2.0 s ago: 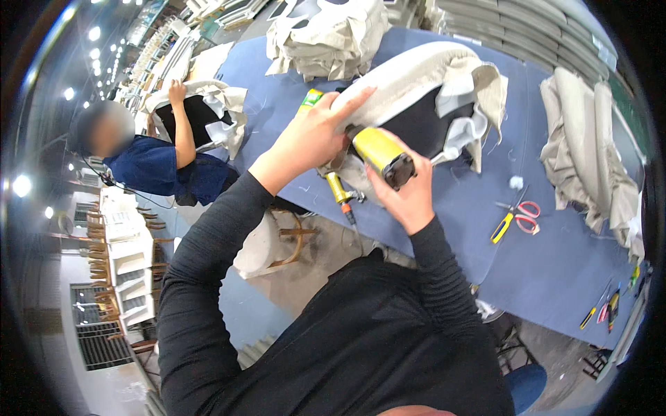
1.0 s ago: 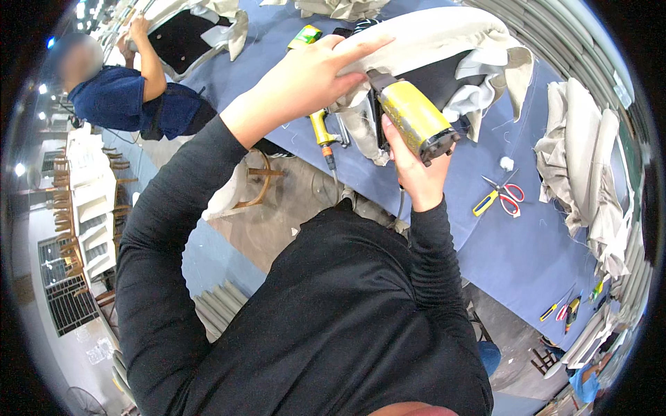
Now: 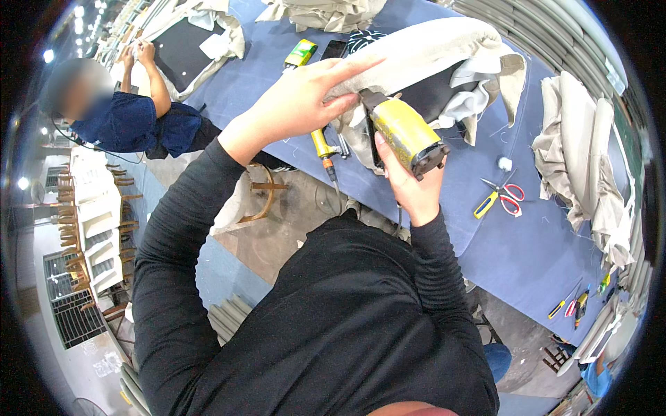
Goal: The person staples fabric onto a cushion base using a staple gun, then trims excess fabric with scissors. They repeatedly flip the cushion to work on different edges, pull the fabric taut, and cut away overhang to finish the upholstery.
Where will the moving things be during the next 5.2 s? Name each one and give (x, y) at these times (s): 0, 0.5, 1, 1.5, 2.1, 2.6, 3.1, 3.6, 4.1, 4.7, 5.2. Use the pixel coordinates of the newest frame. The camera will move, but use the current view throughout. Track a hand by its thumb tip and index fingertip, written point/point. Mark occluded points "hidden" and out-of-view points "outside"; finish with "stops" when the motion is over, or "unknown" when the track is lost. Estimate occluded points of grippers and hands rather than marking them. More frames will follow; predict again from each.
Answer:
beige fabric-covered seat cushion: (421, 81) (423, 79) (420, 77) (420, 77) (422, 75) (424, 74) (432, 105) (469, 186) (469, 189) (467, 184) (468, 177)
yellow pneumatic staple gun: (406, 135) (391, 140) (388, 141) (382, 146) (401, 140) (388, 130) (461, 184) hidden hidden hidden hidden
left hand: (348, 98)/(379, 59) (340, 105)/(379, 59) (334, 108)/(377, 61) (341, 111)/(379, 62) (347, 105)/(375, 56) (338, 104)/(366, 52) (341, 135)/(369, 106) (430, 186)/(445, 165) (427, 181)/(443, 163) (424, 177)/(439, 160) (426, 170)/(440, 157)
right hand: (377, 143)/(385, 122) (368, 144)/(375, 122) (365, 156)/(375, 115) (357, 159)/(370, 113) (377, 149)/(388, 112) (367, 146)/(378, 107) (475, 168)/(479, 156) (535, 216)/(518, 207) (477, 273)/(469, 259) (495, 273)/(482, 252) (522, 234)/(508, 217)

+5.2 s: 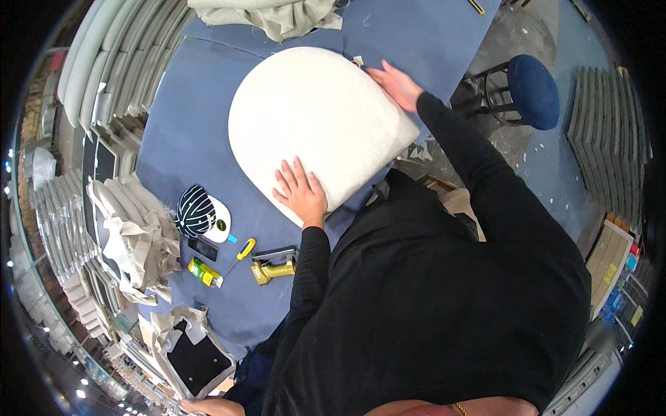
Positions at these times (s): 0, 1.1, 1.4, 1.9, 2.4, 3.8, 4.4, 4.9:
beige fabric-covered seat cushion: (315, 127) (240, 300) (236, 261) (238, 200) (236, 186) (261, 187) (250, 190) (257, 198)
yellow pneumatic staple gun: hidden hidden (331, 131) (333, 121) (258, 148) (276, 98) (276, 88) (270, 92)
left hand: (310, 175)/(295, 159) (243, 316)/(180, 287) (197, 243)/(153, 228) (215, 157)/(160, 128) (173, 92)/(170, 101) (222, 109)/(195, 81) (183, 91)/(192, 99) (220, 113)/(205, 64)
right hand: (382, 59)/(363, 71) (354, 77)/(339, 88) (327, 148)/(317, 127) (336, 135)/(328, 113) (261, 168)/(237, 133) (274, 118)/(251, 79) (268, 112)/(253, 82) (259, 114)/(251, 97)

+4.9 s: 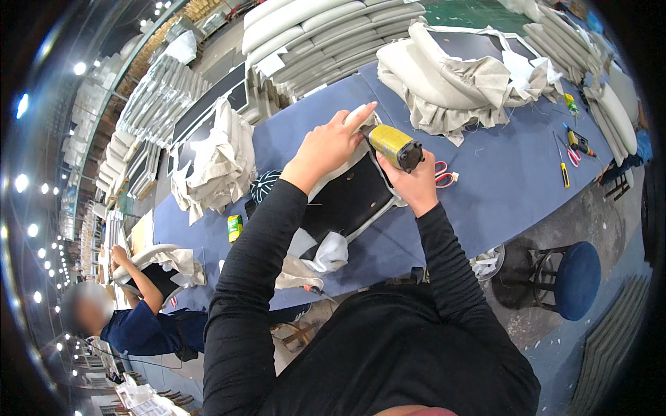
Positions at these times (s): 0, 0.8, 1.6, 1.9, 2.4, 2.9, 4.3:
beige fabric-covered seat cushion: (338, 198) (325, 195) (326, 201) (319, 201) (323, 207) (320, 204) (308, 207)
yellow pneumatic staple gun: (393, 146) (384, 153) (375, 164) (363, 167) (368, 167) (355, 175) (341, 187)
left hand: (360, 136)/(373, 104) (335, 120)/(338, 108) (341, 154)/(361, 116) (343, 171)/(353, 114) (332, 158)/(344, 124) (329, 164)/(344, 125) (297, 174)/(300, 136)
right hand: (379, 153)/(382, 141) (370, 161)/(372, 148) (364, 175)/(365, 154) (356, 179)/(357, 160) (354, 177)/(358, 163) (347, 186)/(347, 172) (336, 201)/(333, 180)

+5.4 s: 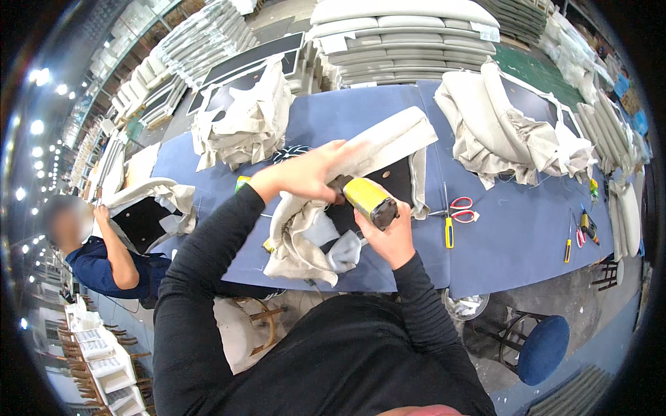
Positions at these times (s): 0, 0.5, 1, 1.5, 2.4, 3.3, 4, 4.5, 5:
beige fabric-covered seat cushion: (349, 192) (345, 196) (347, 188) (355, 259) (353, 239) (386, 225) (391, 229) (378, 218) (387, 219)
yellow pneumatic staple gun: (368, 201) (375, 212) (353, 210) (489, 238) (484, 259) stops
black and white striped cap: (290, 155) (290, 155) (290, 155) (290, 155) (290, 155) (294, 167) (311, 132) stops
left hand: (335, 188)/(366, 141) (335, 184)/(358, 152) (322, 193)/(355, 149) (307, 300)/(298, 260) (270, 198)/(278, 177) (304, 199)/(308, 201) (299, 198)/(311, 195) (325, 212)/(320, 208) (315, 250)/(322, 247)
right hand: (359, 215)/(360, 184) (357, 224)/(365, 190) (343, 225)/(347, 190) (479, 244)/(488, 221) (466, 240)/(450, 231) (406, 161)/(418, 156) (404, 155)/(414, 151) (410, 179)/(411, 162) (457, 208)/(456, 211)

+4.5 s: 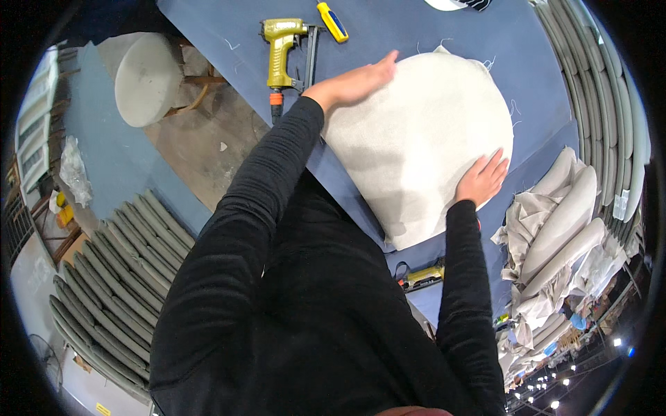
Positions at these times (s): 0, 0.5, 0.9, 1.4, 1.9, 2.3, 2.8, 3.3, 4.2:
beige fabric-covered seat cushion: (421, 140) (422, 144) (457, 177) (522, 309) (505, 235) (511, 207) (515, 236) (514, 235) (507, 234)
yellow pneumatic staple gun: (425, 276) (425, 276) (425, 276) (439, 274) (434, 270) (484, 295) (520, 323) (541, 342) (538, 332)
left hand: (393, 72)/(387, 50) (323, 82)/(334, 83) (473, 157)/(520, 145) (548, 269)/(578, 275) (532, 228)/(587, 199) (592, 220)/(587, 182) (580, 244)/(598, 231) (563, 222)/(586, 248) (565, 234)/(587, 248)
right hand: (484, 156)/(502, 149) (465, 217)/(460, 209) (450, 250)/(445, 232) (435, 274)/(438, 263) (421, 255)/(440, 262) (466, 268)/(493, 264) (509, 265)/(540, 254) (533, 290)/(555, 279) (532, 283)/(543, 270)

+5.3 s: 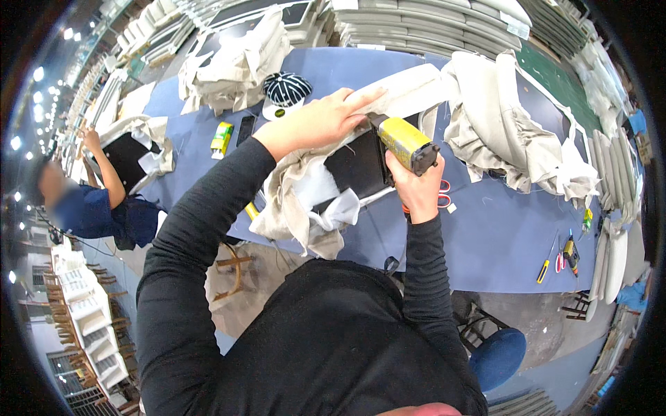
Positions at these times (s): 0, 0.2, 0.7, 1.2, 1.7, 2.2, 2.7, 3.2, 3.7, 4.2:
beige fabric-covered seat cushion: (349, 154) (342, 154) (339, 152) (350, 152) (342, 151) (346, 148) (316, 202) (295, 245) (334, 167) (349, 163)
yellow pneumatic staple gun: (406, 144) (402, 148) (388, 144) (392, 140) (369, 148) (347, 149) (452, 230) (459, 241) stops
left hand: (361, 119)/(380, 90) (358, 121)/(378, 89) (352, 132)/(384, 94) (352, 120)/(368, 92) (330, 128)/(360, 91) (326, 139)/(362, 92) (273, 238)/(267, 191) (210, 230)/(210, 216) (262, 181)/(261, 169) (320, 163)/(304, 142)
right hand: (389, 153)/(393, 138) (386, 158)/(390, 142) (375, 157)/(380, 134) (378, 152)/(382, 133) (358, 161)/(366, 129) (345, 166)/(349, 137) (449, 232)/(455, 217) (384, 211)/(366, 207) (428, 186)/(437, 162) (389, 182)/(409, 166)

